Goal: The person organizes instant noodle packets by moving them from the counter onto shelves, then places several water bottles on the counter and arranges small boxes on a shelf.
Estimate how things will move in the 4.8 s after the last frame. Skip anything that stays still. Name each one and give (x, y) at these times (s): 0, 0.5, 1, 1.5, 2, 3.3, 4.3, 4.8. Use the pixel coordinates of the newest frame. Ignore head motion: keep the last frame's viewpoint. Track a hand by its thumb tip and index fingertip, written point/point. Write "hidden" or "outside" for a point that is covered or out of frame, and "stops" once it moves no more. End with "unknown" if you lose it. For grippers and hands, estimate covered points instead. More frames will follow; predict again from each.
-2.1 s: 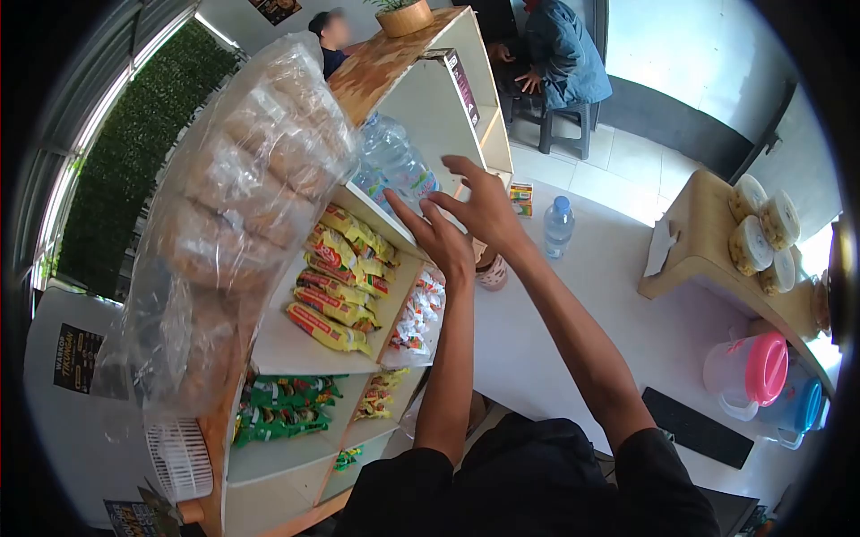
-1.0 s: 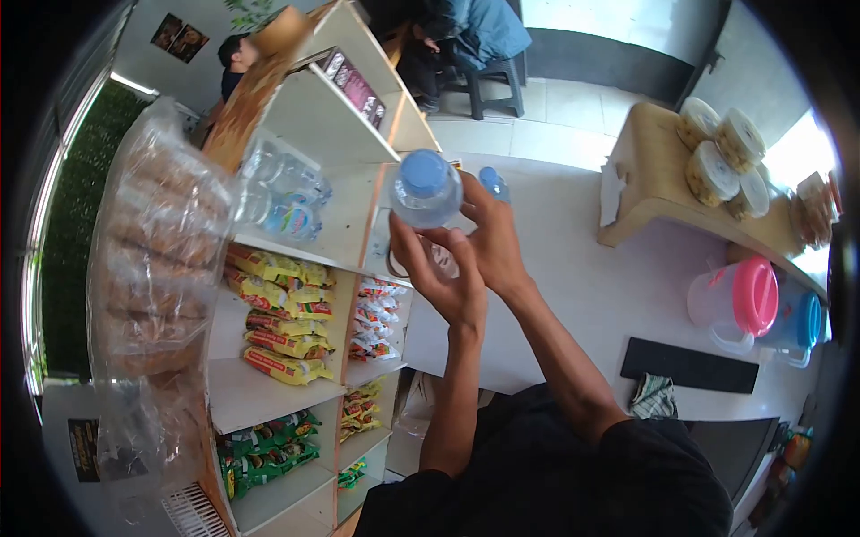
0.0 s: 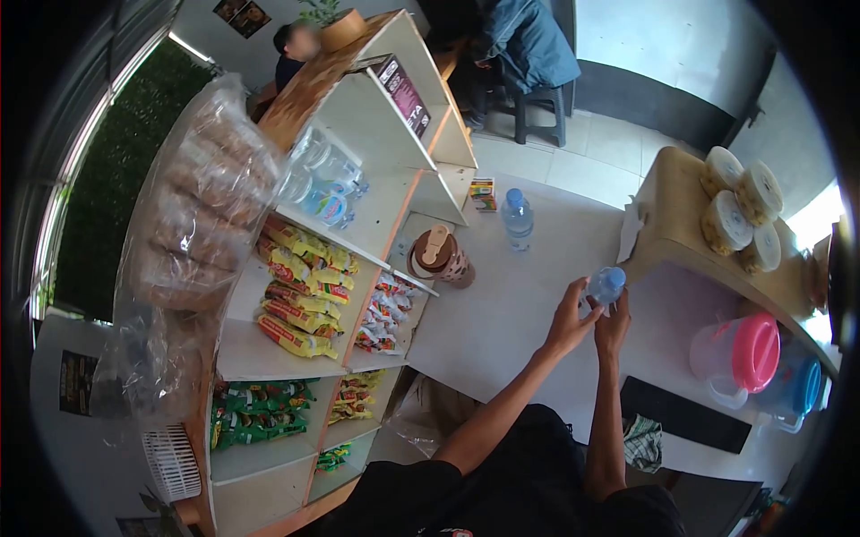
clear water bottle with blue cap: (317, 201) (317, 201) (317, 201) (307, 189) (321, 185) (603, 346) (630, 324) (631, 322)
clear water bottle with blue cap: (333, 166) (333, 166) (333, 166) (323, 153) (346, 144) (641, 355) (677, 351) (673, 350)
left hand: (600, 308)/(586, 276) (506, 273)/(491, 251) (332, 195)/(286, 211) (315, 173)/(282, 189) (345, 176)/(303, 189) (613, 362)/(605, 327) (631, 341)/(623, 309) (467, 317)/(448, 302)
right hand: (594, 300)/(611, 277) (572, 329)/(585, 326) (364, 176)/(368, 151) (316, 171)/(328, 135) (343, 175)/(351, 136) (625, 362)/(652, 342) (661, 356)/(688, 348) (551, 367)/(562, 353)

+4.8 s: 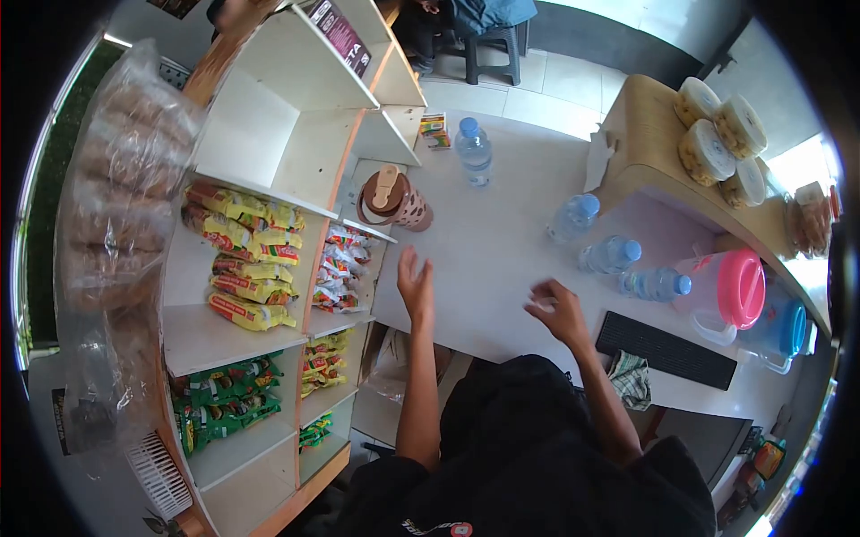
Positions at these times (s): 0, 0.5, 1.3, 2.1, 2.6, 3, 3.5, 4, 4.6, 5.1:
brown patterned tumbler with lid: (395, 200) (394, 198) (549, 305) (605, 322) stops
clear water bottle with blue cap: (351, 191) (351, 191) (351, 191) (351, 191) (351, 191) (351, 191) (356, 177) (395, 188) (453, 206) (548, 282)
left hand: (430, 261)/(408, 248) (421, 204)/(376, 188) (572, 327)/(541, 282) (619, 343)/(601, 294) (584, 337)/(577, 299) (466, 275)/(454, 260) (345, 173)/(332, 177) (344, 160)/(332, 167) (475, 209)/(438, 192) (563, 292)/(536, 261)
right hand: (527, 307)/(537, 291) (402, 220)/(406, 177) (559, 323)/(582, 283) (598, 335)/(625, 306) (595, 348)/(610, 335) (506, 324)/(512, 314) (349, 183)/(350, 165) (334, 188)/(331, 172) (455, 223)/(472, 188) (536, 293)/(564, 266)

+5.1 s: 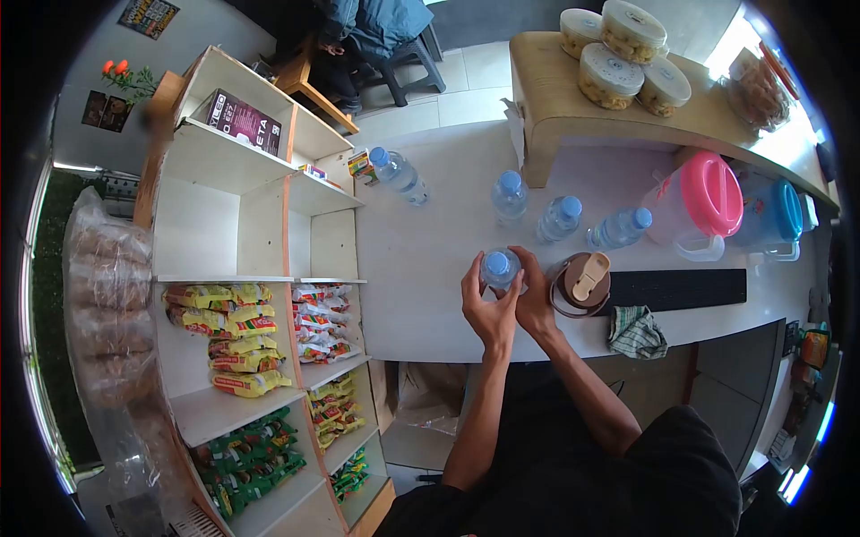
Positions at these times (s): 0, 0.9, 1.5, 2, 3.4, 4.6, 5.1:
clear water bottle with blue cap: (399, 176) (399, 176) (399, 176) (399, 176) (469, 151) stops
small colourful light bulb box: (361, 166) (361, 166) (361, 166) (361, 166) (361, 166) (410, 177) (459, 201)
left hand: (519, 274)/(481, 255) (520, 291)/(483, 269) (454, 292)/(447, 283) (379, 227)/(380, 218) (429, 267)/(411, 250) (400, 184)/(407, 181) (441, 207)/(447, 201)
right hand: (495, 285)/(512, 249) (501, 294)/(522, 256) (498, 336)/(512, 311) (377, 213)/(378, 183) (467, 128)/(463, 119) (405, 184)/(419, 173) (449, 209)/(470, 203)

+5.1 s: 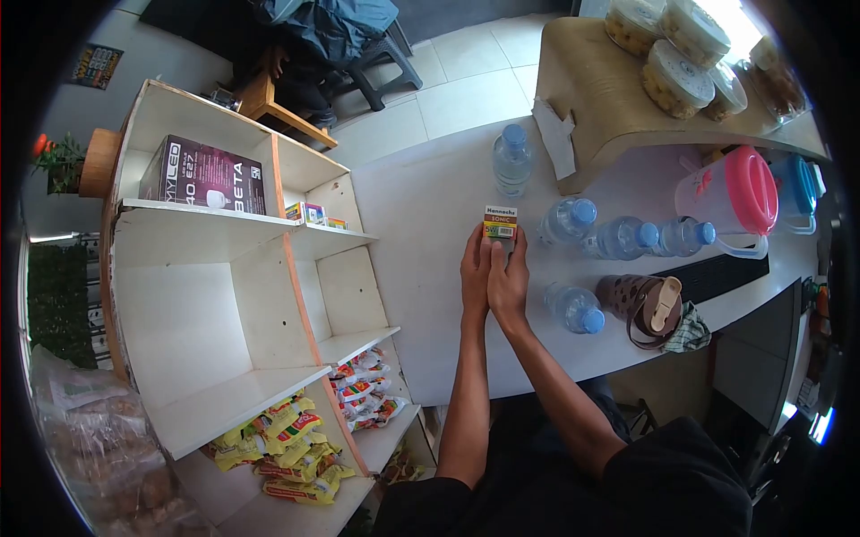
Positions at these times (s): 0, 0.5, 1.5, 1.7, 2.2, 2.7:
small colourful light bulb box: (314, 213) (314, 213) (314, 213) (313, 215) (317, 211) (391, 177)
left hand: (483, 238)/(483, 226) (417, 243)/(409, 233) (352, 236)/(342, 224) (355, 233)/(343, 223) (382, 199)/(363, 205) (440, 201)/(420, 193)
right hand: (498, 242)/(515, 228) (456, 236)/(447, 238) (309, 187)/(319, 188) (301, 204)/(311, 201) (332, 228)/(325, 206) (412, 189)/(409, 166)

